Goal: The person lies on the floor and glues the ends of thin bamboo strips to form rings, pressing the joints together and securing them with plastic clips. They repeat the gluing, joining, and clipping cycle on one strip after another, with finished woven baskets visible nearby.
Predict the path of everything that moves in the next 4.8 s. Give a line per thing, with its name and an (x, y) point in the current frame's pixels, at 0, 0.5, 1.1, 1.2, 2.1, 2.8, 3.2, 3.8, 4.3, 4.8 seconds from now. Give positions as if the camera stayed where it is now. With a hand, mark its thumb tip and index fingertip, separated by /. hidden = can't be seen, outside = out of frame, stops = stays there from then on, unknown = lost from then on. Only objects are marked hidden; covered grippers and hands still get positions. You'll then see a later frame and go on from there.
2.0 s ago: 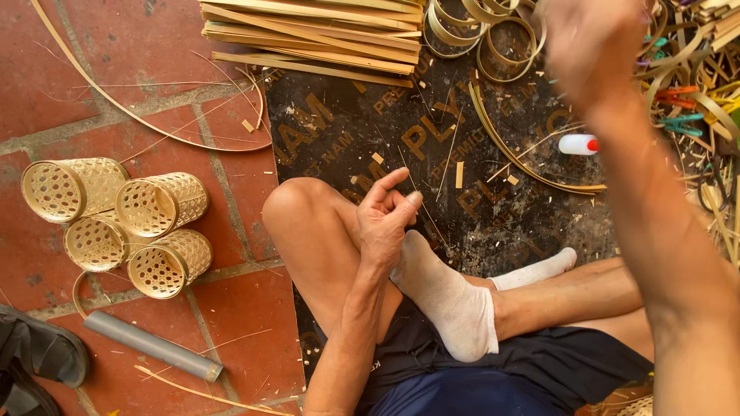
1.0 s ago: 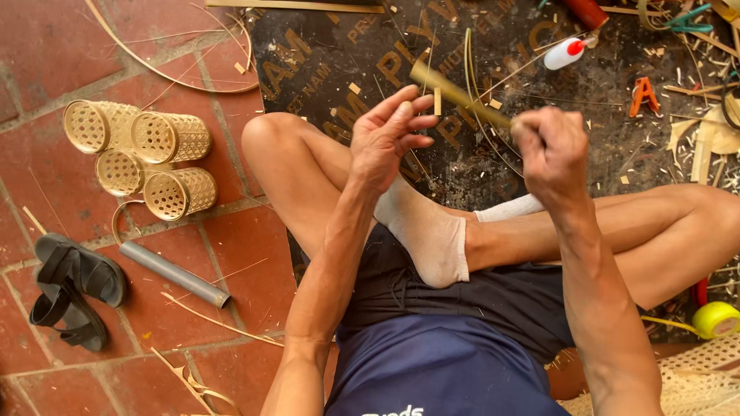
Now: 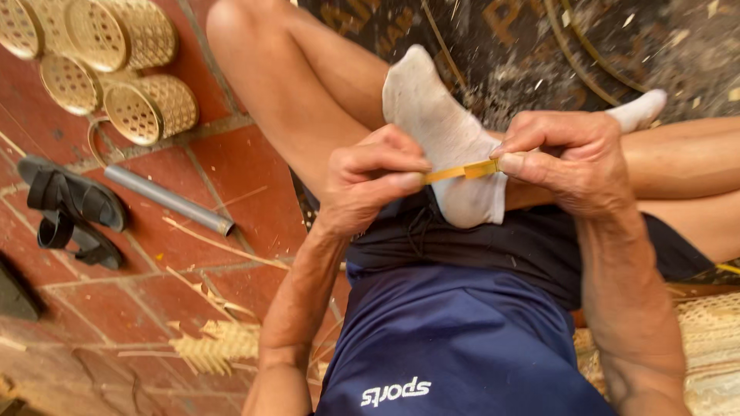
thin bamboo strip: (468, 171) (462, 180) (465, 180) (465, 180) (475, 120) (476, 144) (456, 159) (455, 176) (454, 177) (459, 180)
left hand: (415, 176)/(421, 165) (445, 199)/(449, 190) (456, 198)/(456, 185) (453, 198)/(449, 186) (400, 202)/(398, 184) (373, 151)/(360, 115) (397, 141)/(380, 114) (441, 197)/(437, 183) (447, 202)/(440, 186) (448, 206)/(446, 197)
right hand: (504, 159)/(501, 152) (482, 194)/(487, 183) (472, 200)/(479, 194) (477, 197)/(481, 193) (539, 189)/(521, 195) (566, 110)/(568, 98) (519, 127)/(530, 102) (470, 190)/(470, 173) (471, 194)/(466, 181) (480, 202)/(469, 201)

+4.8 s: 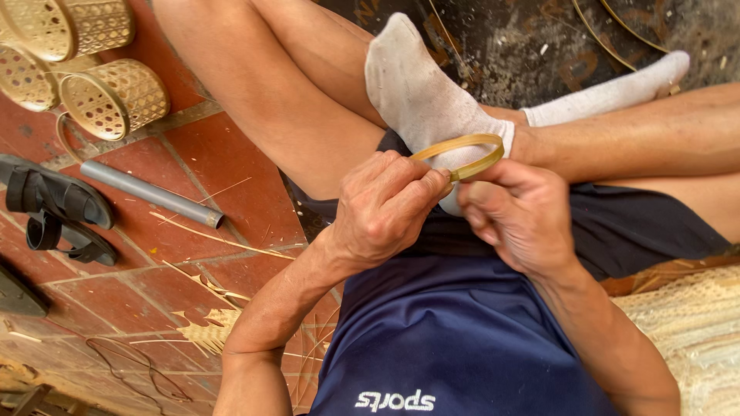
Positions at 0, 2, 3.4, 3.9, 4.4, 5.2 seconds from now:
thin bamboo strip: (457, 158) (451, 74) (533, 50) (437, 104) (440, 79) (458, 89)
orange plastic clip: hidden hidden hidden outside outside (472, 133)
left hand: (445, 187)/(442, 178) (465, 138)/(459, 95) (526, 128)/(530, 62) (441, 156)/(435, 108) (446, 138)/(441, 97) (462, 145)/(471, 106)
right hand: (482, 179)/(469, 179) outside (683, 92)/outside unknown

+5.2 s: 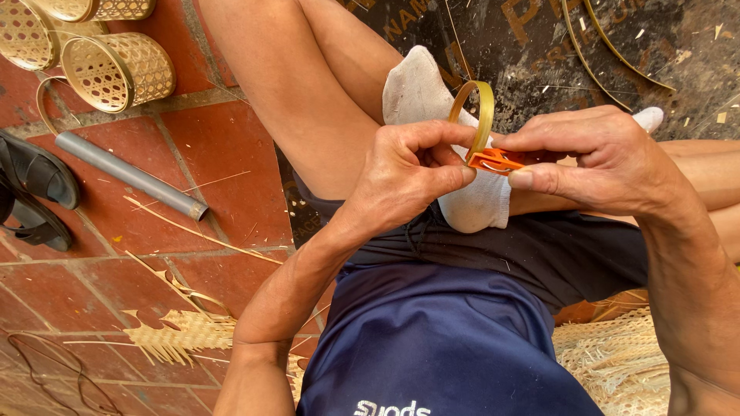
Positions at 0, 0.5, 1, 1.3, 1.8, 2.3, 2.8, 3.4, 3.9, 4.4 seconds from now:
thin bamboo strip: (473, 122) (481, 129) (493, 201) (481, 184) (479, 176) (498, 162) (546, 179) (527, 207) (499, 186) (518, 125)
orange plastic clip: (497, 162) (530, 145) (550, 140) (513, 120) (521, 108) (623, 77) hidden hidden (642, 127) (577, 75)
left hand: (471, 172)/(482, 138) (464, 153)/(474, 96) (487, 169)/(496, 142) (480, 149)/(480, 135) (482, 125)/(477, 131) (511, 114)/(536, 87) (522, 137)/(568, 101) (524, 168)/(583, 144) (516, 140)/(539, 118) (489, 86)/(497, 43)
right hand: (520, 182)/(502, 143) (542, 144)/(519, 128) (506, 121)/(486, 121) (499, 153)/(516, 149) (492, 135)/(515, 146) (566, 147)/(521, 167) (660, 212)/(618, 138) (530, 199)/(565, 189) (577, 155)/(522, 181) (597, 142)/(568, 112)

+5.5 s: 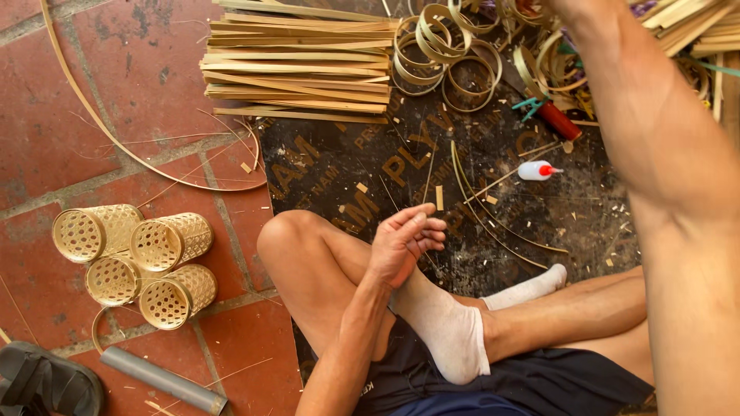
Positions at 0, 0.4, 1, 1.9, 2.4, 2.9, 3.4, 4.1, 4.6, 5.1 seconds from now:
thin bamboo strip: (490, 215) (490, 215) (461, 212) (440, 343) (449, 341) (459, 345) (460, 343) (476, 328) (469, 331) (430, 334)
left hand: (418, 215)/(432, 206) (401, 218)/(419, 210) (407, 218)/(417, 200) (360, 317)/(359, 296) (445, 355)/(447, 345) (447, 364)/(451, 356) (454, 356)/(456, 349) (473, 375)/(468, 355) (476, 378)/(473, 364) (446, 376)/(443, 346)

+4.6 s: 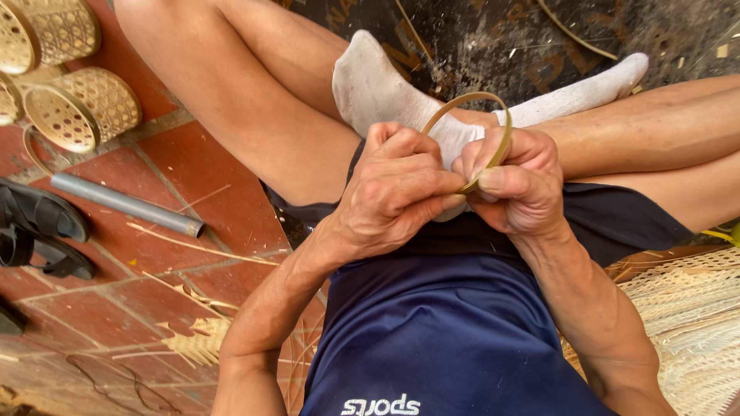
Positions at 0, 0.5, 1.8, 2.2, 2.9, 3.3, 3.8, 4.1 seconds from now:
thin bamboo strip: (465, 143) (418, 151) (405, 83) (456, 48) (484, 52) (492, 58) (505, 49) (493, 57)
white glue bottle with red cap: hidden hidden hidden (658, 84) (654, 112) (658, 122) (724, 83) outside
left hand: (460, 203)/(458, 185) (422, 201)/(419, 161) (421, 136)/(414, 83) (469, 120)/(462, 56) (495, 121)/(495, 58) (502, 130)/(513, 70) (508, 124)/(517, 63) (489, 118)/(494, 63)
right hand: (483, 178)/(487, 188) (428, 199)/(442, 197) unknown

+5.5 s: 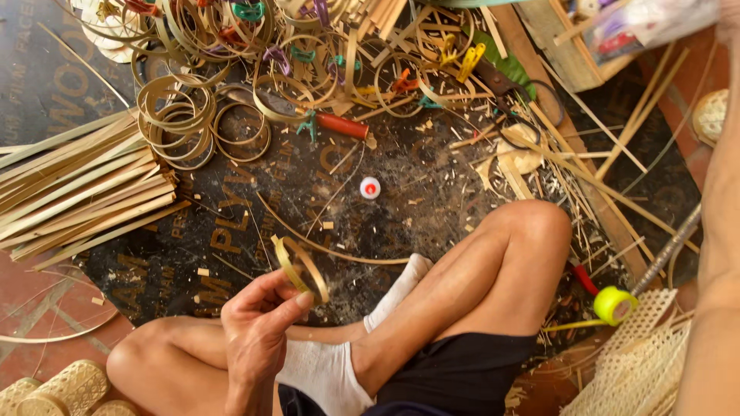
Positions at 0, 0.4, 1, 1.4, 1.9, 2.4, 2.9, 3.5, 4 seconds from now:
thin bamboo strip: (301, 269) (298, 292) (339, 299) (333, 333) (326, 345) (329, 351) outside outside (310, 401)
purple plastic clip: hidden (544, 97) (427, 277) (374, 355) (379, 355) (385, 357) (344, 361) (289, 365) (264, 351)
left hand: (305, 298)/(295, 270) (300, 320)/(289, 293) (351, 342)/(347, 309) (352, 382)/(354, 339) (349, 389)/(350, 354) (347, 398)/(349, 358) outside/(336, 394) (301, 400)/(281, 391) (276, 401)/(242, 402)

